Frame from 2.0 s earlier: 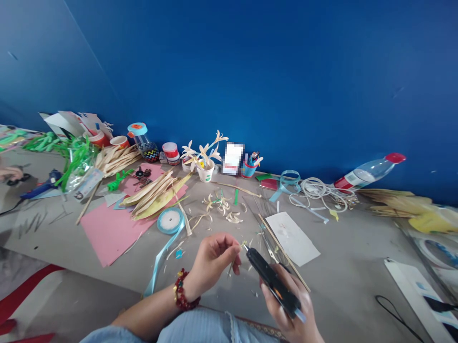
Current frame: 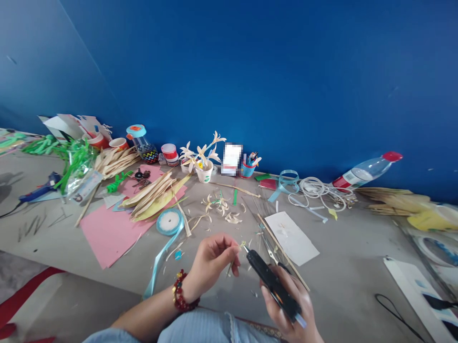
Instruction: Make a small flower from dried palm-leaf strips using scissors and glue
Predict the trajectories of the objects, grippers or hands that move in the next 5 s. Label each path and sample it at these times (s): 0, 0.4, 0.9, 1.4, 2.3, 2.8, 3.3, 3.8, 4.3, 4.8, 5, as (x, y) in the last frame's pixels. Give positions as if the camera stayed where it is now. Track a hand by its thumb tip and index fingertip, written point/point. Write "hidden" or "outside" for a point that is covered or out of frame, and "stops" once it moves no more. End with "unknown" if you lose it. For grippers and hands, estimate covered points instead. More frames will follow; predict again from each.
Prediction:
black hot glue gun: (274, 284) (312, 257) (308, 266) stops
thin palm-leaf flower stem: (233, 257) (221, 252) (214, 240) (213, 243) (228, 243) (234, 247) (236, 247) (239, 247) (234, 243) stops
pale palm-leaf petal: hidden hidden hidden (242, 215) (247, 244) (253, 253) (253, 246) (250, 245) (241, 242) (240, 242) (248, 246)
left hand: (239, 246)/(236, 255) (227, 241)/(223, 250) (216, 231)/(216, 239) (216, 235)/(215, 242) (231, 236)/(228, 245) (236, 239)/(233, 247) (239, 239)/(236, 248) (240, 241)/(237, 250) (233, 235)/(234, 240) (233, 238)/(233, 242) (238, 239)/(237, 245)
right hand: (265, 285)/(263, 278) (300, 262)/(303, 262) (312, 273)/(313, 263) (246, 217)/(241, 218) (253, 243)/(250, 234) (257, 258)/(255, 251) (262, 247)/(260, 248) (256, 245)/(256, 239) (247, 248)/(246, 243) (247, 250)/(244, 248) (255, 250)/(252, 250)

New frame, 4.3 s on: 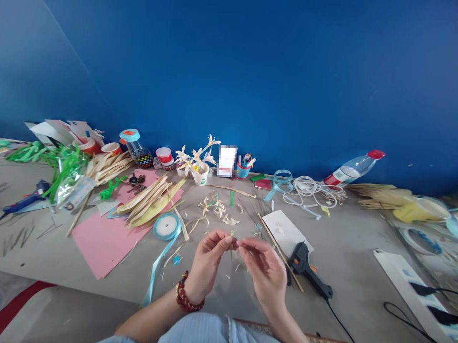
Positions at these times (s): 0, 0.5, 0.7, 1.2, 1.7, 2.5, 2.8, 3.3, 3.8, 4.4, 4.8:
thin palm-leaf flower stem: (232, 244) (231, 244) (234, 244) (239, 250) stops
pale palm-leaf petal: (238, 243) (238, 243) (246, 246) (249, 244) (248, 244) (247, 246) (248, 246) (249, 247) (250, 248) (250, 248) (249, 252)
left hand: (230, 236)/(231, 241) (231, 239)/(231, 243) (235, 239)/(235, 246) (239, 245)/(238, 256) (240, 245)/(238, 256) (240, 247)/(239, 256) (240, 248)/(239, 258) (241, 249)/(239, 259) (241, 250)/(239, 259) (241, 252)/(240, 260) (233, 252)/(238, 256)
right hand: (244, 248)/(243, 243) (245, 250)/(242, 249) (252, 250)/(249, 250) (254, 246)/(254, 247) (251, 247)/(253, 247) (248, 247)/(250, 244) (248, 247)/(250, 244) (251, 250)/(251, 247) (252, 251)/(251, 246) (250, 249)/(249, 246) (251, 254)/(250, 252)

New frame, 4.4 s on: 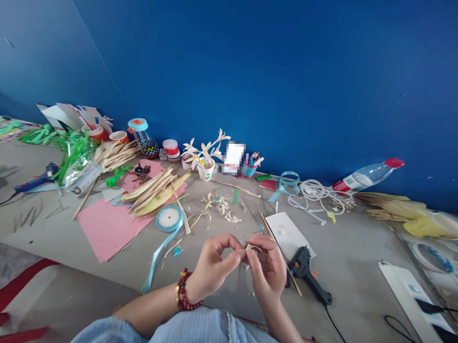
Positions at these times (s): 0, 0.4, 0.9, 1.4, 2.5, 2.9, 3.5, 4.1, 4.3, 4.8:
thin palm-leaf flower stem: (242, 252) (242, 251) (242, 250) (242, 250) (243, 256) (243, 256) (245, 258) (231, 237) stops
pale palm-leaf petal: (253, 248) (252, 251) (254, 254) (254, 255) (256, 259) (256, 259) (258, 260) (230, 230) stops
left hand: (243, 251)/(241, 258) (236, 250)/(240, 254) (235, 252)/(242, 258) (235, 253)/(243, 259) (239, 261)/(244, 266) (239, 261)/(245, 264) (241, 263)/(246, 268) (230, 229)/(229, 234) (231, 232)/(230, 236) (231, 235)/(230, 239)
right hand: (252, 248)/(252, 245) (253, 254)/(253, 252) (249, 256)/(245, 257) (248, 256)/(246, 261) (252, 260)/(249, 263) (252, 261)/(249, 264) (254, 261)/(251, 266) (242, 244)/(239, 235) (238, 242)/(239, 233) (236, 242)/(233, 249)

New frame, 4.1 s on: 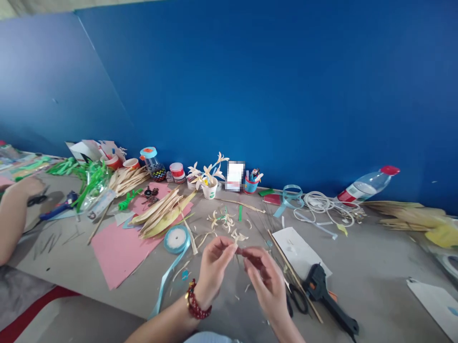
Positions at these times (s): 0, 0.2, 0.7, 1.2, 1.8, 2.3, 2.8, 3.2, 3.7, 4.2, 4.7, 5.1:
thin palm-leaf flower stem: (237, 254) (237, 254) (238, 256) (241, 264) (240, 257) (243, 262) (247, 274) (245, 279) (244, 278) (241, 271) (227, 255) (226, 254)
pale palm-leaf petal: (235, 247) (238, 244) (238, 245) (240, 250) (244, 251) (251, 257) (253, 254) (251, 252) (247, 249) (244, 248) (227, 236) (225, 235)
left hand: (235, 246)/(235, 251) (236, 249)/(236, 254) (236, 252)/(235, 257) (242, 257)/(236, 264) (235, 256)/(235, 262) (238, 264)/(241, 269) (249, 266)/(248, 272) (249, 263)/(247, 269) (247, 261)/(247, 266) (244, 261)/(241, 265) (226, 246)/(224, 247) (224, 246)/(222, 247)
right hand: (249, 261)/(244, 252) (244, 260)/(244, 250) (242, 259)/(240, 267) (242, 265)/(243, 272) (247, 261)/(245, 261) (246, 263)/(246, 268) (252, 261)/(252, 269) (251, 261)/(251, 265) (248, 260)/(250, 263) (245, 258)/(246, 264) (265, 246)/(262, 249) (252, 242)/(247, 240)

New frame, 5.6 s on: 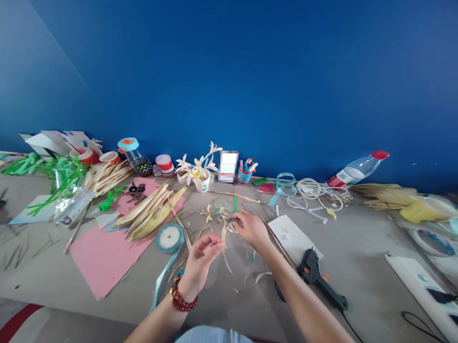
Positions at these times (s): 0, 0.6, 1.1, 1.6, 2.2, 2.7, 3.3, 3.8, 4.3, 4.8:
thin palm-leaf flower stem: (224, 253) (224, 252) (240, 260) (246, 267) (248, 271) (242, 265) stops
pale palm-leaf petal: (224, 233) (224, 233) (241, 247) (250, 251) (255, 256) (246, 247) stops
curved whitish palm-leaf petal: (233, 222) (241, 230) (247, 245) (257, 252) (257, 262) (254, 256) (251, 269) (257, 252) (255, 267) (256, 269)
left hand: (222, 244)/(220, 246) (222, 243)/(221, 245) (241, 255)/(239, 258) (249, 262)/(245, 264) (251, 264)/(249, 270) (244, 257)/(241, 262) (244, 260)/(243, 265) stops
right hand: (236, 222)/(233, 222) (247, 230)/(242, 233) (257, 249)/(250, 248) (267, 256)/(261, 257) (258, 266)/(259, 269) (259, 263)/(261, 263) (255, 277)/(257, 279) (255, 259)/(255, 268) (256, 269)/(249, 268) (264, 268)/(258, 264)

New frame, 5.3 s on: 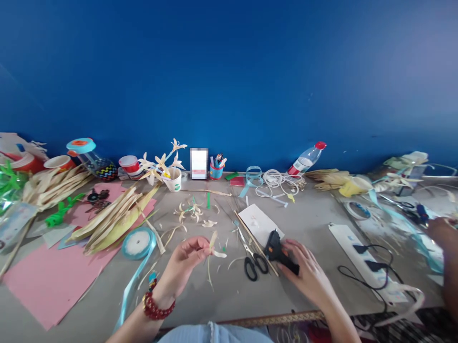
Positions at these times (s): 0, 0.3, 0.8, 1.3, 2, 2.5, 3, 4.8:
black hot glue gun: (278, 252) (277, 252) (299, 230) (283, 244) (246, 277) (246, 277) (246, 277) (270, 280)
right hand: (285, 261)/(285, 249) (283, 261)/(282, 255) (301, 242)/(297, 233) unknown

